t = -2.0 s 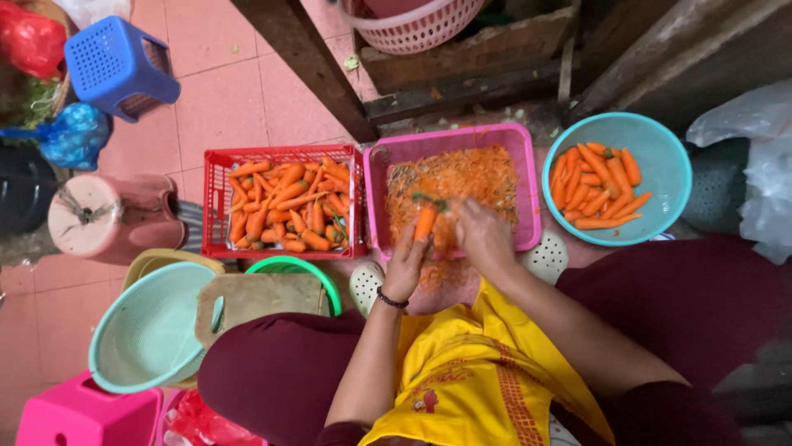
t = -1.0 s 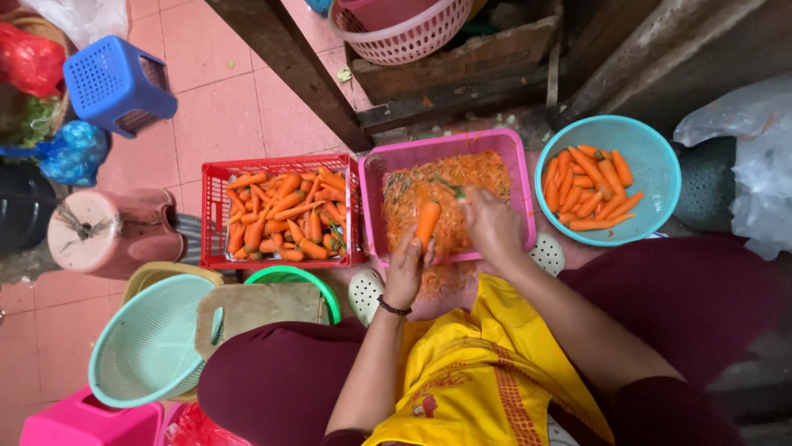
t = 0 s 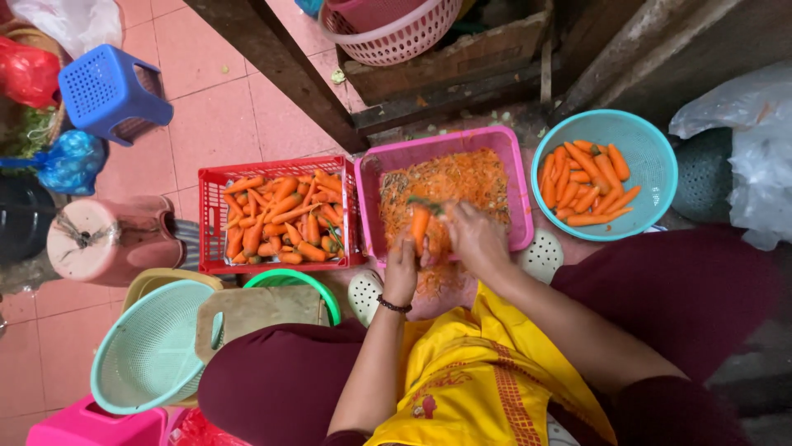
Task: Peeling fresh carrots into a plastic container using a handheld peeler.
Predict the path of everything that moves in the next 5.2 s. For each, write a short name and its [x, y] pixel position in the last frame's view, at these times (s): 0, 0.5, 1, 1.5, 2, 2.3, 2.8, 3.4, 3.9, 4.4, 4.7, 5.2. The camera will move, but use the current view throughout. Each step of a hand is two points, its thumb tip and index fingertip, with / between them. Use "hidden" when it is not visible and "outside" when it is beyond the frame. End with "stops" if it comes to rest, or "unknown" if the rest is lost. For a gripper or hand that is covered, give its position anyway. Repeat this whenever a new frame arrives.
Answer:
green-handled peeler: [437, 208] [421, 232] [421, 221] [433, 208] [437, 221] [445, 210] [442, 204] [456, 195] [449, 196] [437, 211] [433, 216] [436, 204]
short carrot: [420, 228] [415, 219] [413, 221] [409, 229] [427, 246] [425, 242] [415, 232] [414, 237] [427, 242] [415, 230] stops
left hand: [411, 236]/[429, 234] [402, 234]/[419, 228] [399, 234]/[413, 223] [396, 235]/[405, 224] [419, 240]/[412, 228] [439, 245]/[430, 231] [428, 245]/[420, 234] [433, 250]/[425, 233] [422, 242]/[429, 228] [413, 234]/[420, 227] [413, 231]/[422, 226] [400, 233]/[414, 235]
right hand: [447, 221]/[449, 213] [438, 232]/[442, 229] [435, 233]/[439, 228] [440, 220]/[443, 210] [421, 246]/[437, 237] [431, 223]/[443, 225] [451, 218]/[456, 216] [452, 203]/[458, 197] [430, 225]/[446, 220] [448, 224]/[450, 219] [447, 225]/[451, 223] [447, 214]/[451, 213]

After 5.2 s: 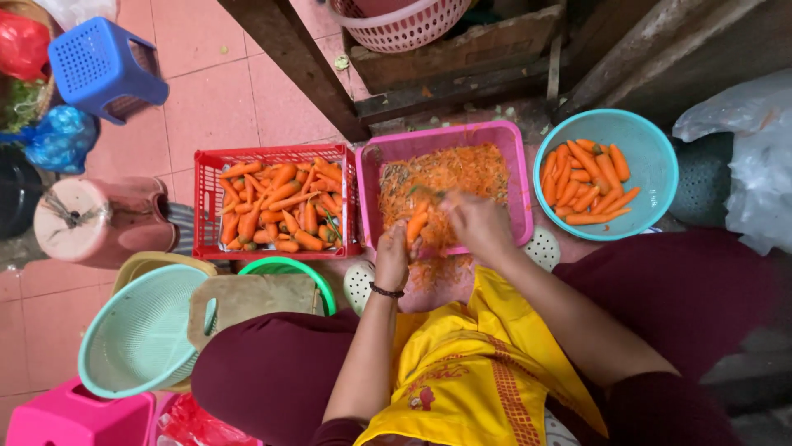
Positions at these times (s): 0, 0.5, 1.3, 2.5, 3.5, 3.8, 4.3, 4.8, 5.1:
green-handled peeler: [437, 196] [431, 206] [422, 219] [449, 190] [536, 173] [455, 185] [431, 186] [426, 186] [411, 191]
short carrot: [416, 225] [413, 228] [404, 232] [409, 229] [583, 168] stops
left hand: [400, 224]/[414, 226] [395, 223]/[413, 229] [390, 226]/[398, 216] [424, 234]/[416, 231] [433, 243]/[412, 222] [396, 225]/[374, 204] [306, 192]/[301, 178] [311, 177]/[311, 181] [311, 153]/[314, 150]
right hand: [449, 206]/[452, 205] [441, 215]/[443, 210] [437, 220]/[441, 217] [446, 205]/[456, 207] [517, 176]/[528, 171] [450, 201]/[456, 188] [429, 203]/[435, 191] [426, 201]/[431, 190] [406, 212]/[411, 201]

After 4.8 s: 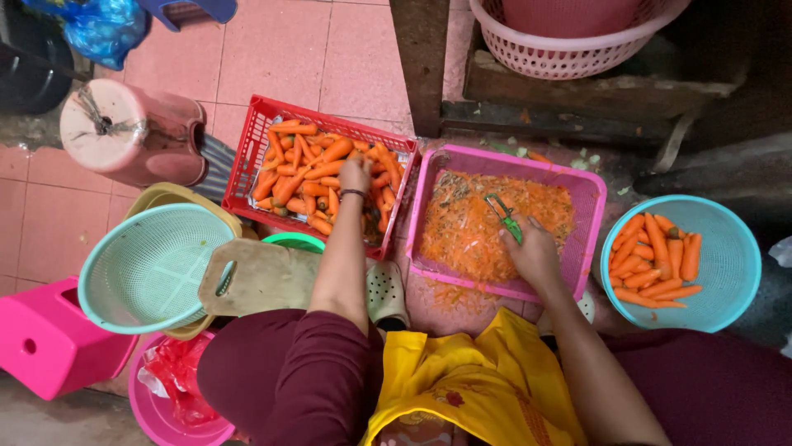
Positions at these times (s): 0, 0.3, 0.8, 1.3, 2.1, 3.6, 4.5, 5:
green-handled peeler: [507, 221] [500, 226] [524, 244] [520, 256] [537, 238] [538, 238] [519, 239] [537, 241]
long curved carrot: hidden [408, 187] [500, 246] [498, 238] [489, 235] [499, 241] [496, 248] [496, 246]
left hand: [376, 166]/[373, 169] [405, 153]/[408, 149] [475, 194]/[481, 185] [486, 255]/[492, 245] [475, 245]/[481, 239] [486, 261]/[488, 244] [488, 270]/[487, 252] [484, 267]/[484, 249]
right hand: [504, 237]/[511, 226] [489, 246]/[496, 235] [520, 247]/[510, 248] [499, 276]/[513, 275] [530, 254]/[538, 244] [534, 256]/[542, 249] [527, 257]/[529, 252] [534, 263]/[538, 256]

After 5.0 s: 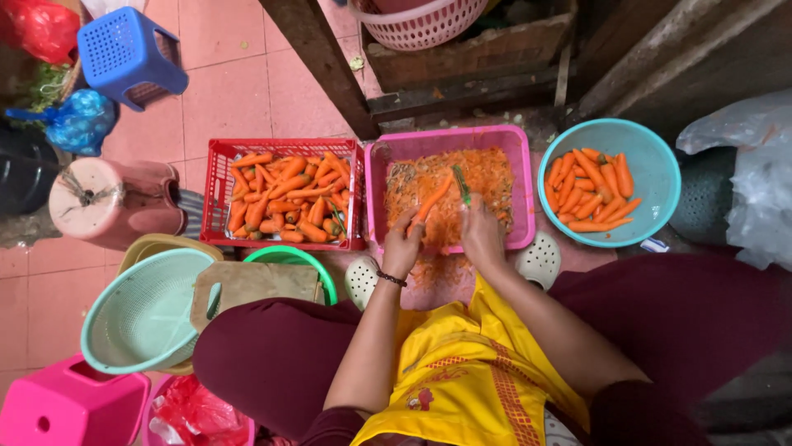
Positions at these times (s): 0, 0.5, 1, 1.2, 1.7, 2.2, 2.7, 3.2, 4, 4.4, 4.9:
green-handled peeler: [463, 188] [439, 210] [434, 219] [474, 180] [476, 178] [480, 174] [468, 184] [450, 195] [479, 176] [478, 175] [473, 177]
left hand: [423, 226]/[420, 210] [426, 227]/[417, 213] [422, 227]/[419, 213] [424, 233]/[426, 219] [425, 233]/[430, 223] [427, 232]/[429, 221] [424, 230]/[426, 223] [426, 225]/[430, 225] [432, 234]/[430, 218] [433, 231]/[430, 218] [427, 223]/[428, 208]
right hand: [464, 209]/[469, 203] [446, 221]/[446, 220] [450, 222]/[456, 223] [476, 196]/[485, 190] [479, 194]/[483, 195] [483, 191]/[486, 191] [475, 200]/[478, 200] [461, 207]/[470, 211] [479, 193]/[484, 193] [476, 188]/[483, 191] [475, 195]/[480, 195]

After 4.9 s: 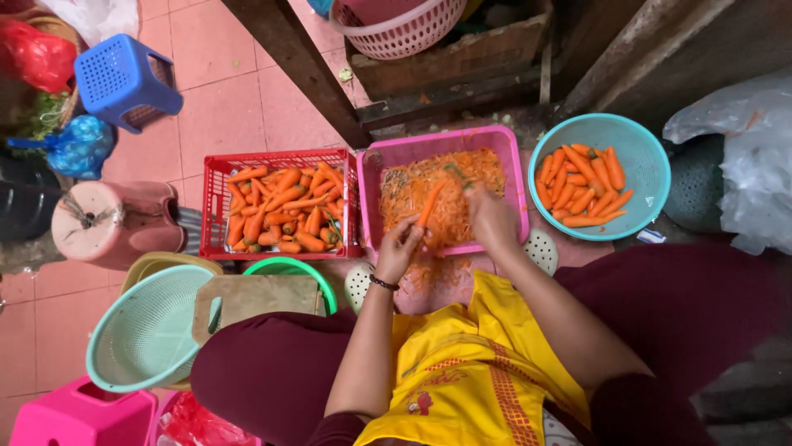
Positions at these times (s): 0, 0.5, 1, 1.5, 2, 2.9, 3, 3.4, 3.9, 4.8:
green-handled peeler: [464, 182] [458, 188] [428, 215] [441, 200] [445, 218] [414, 253] [420, 232] [409, 255] [411, 251] [422, 227]
long curved carrot: [424, 214] [417, 218] [413, 226] [414, 229] [431, 234] [399, 247] [406, 250] stops
left hand: [421, 229]/[421, 214] [416, 227]/[420, 212] [405, 225]/[413, 208] [405, 226]/[413, 209] [411, 225]/[410, 228] [383, 210]/[393, 203] [391, 212]/[399, 204] stops
right hand: [466, 199]/[472, 200] [460, 200]/[464, 200] [439, 219]/[444, 220] [450, 213]/[454, 215] [445, 229]/[437, 226] [425, 263]/[424, 251] [430, 241]/[432, 231] [430, 252]/[432, 251] [424, 258]/[432, 258] [435, 242]/[447, 245]

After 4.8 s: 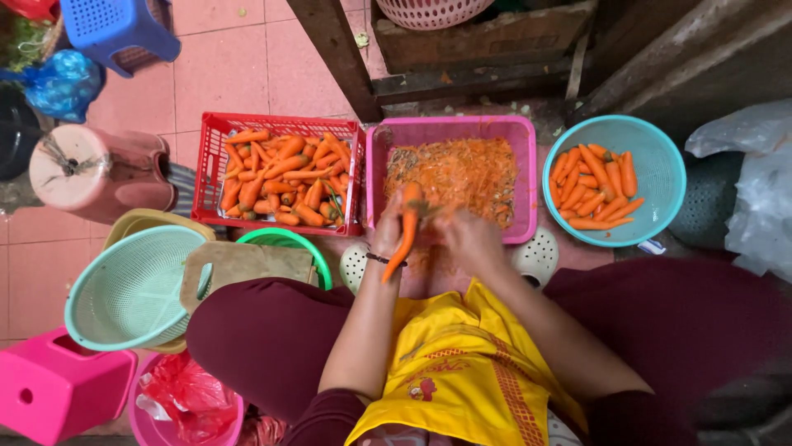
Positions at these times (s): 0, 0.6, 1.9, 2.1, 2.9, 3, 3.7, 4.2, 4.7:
green-handled peeler: [428, 209] [420, 229] [493, 170] [437, 210] [485, 162] [488, 165] [478, 175] [462, 180] [481, 173]
long curved carrot: [407, 229] [401, 228] [464, 212] [428, 185] [448, 192] [444, 190] [454, 215] [438, 208] [442, 214]
left hand: [400, 192]/[409, 185] [397, 194]/[405, 189] [451, 234]/[456, 220] [423, 215]/[431, 210] [429, 224]/[436, 206] [428, 222]/[435, 203] [446, 232]/[453, 212] [432, 220]/[431, 201] [435, 218]/[446, 210]
right hand: [440, 225]/[452, 229] [438, 238]/[444, 238] [476, 175]/[484, 185] [451, 225]/[449, 219] [492, 180]/[490, 171] [489, 180]/[493, 175] [469, 181]/[476, 189] [470, 194]/[471, 192] [477, 182]/[477, 182]

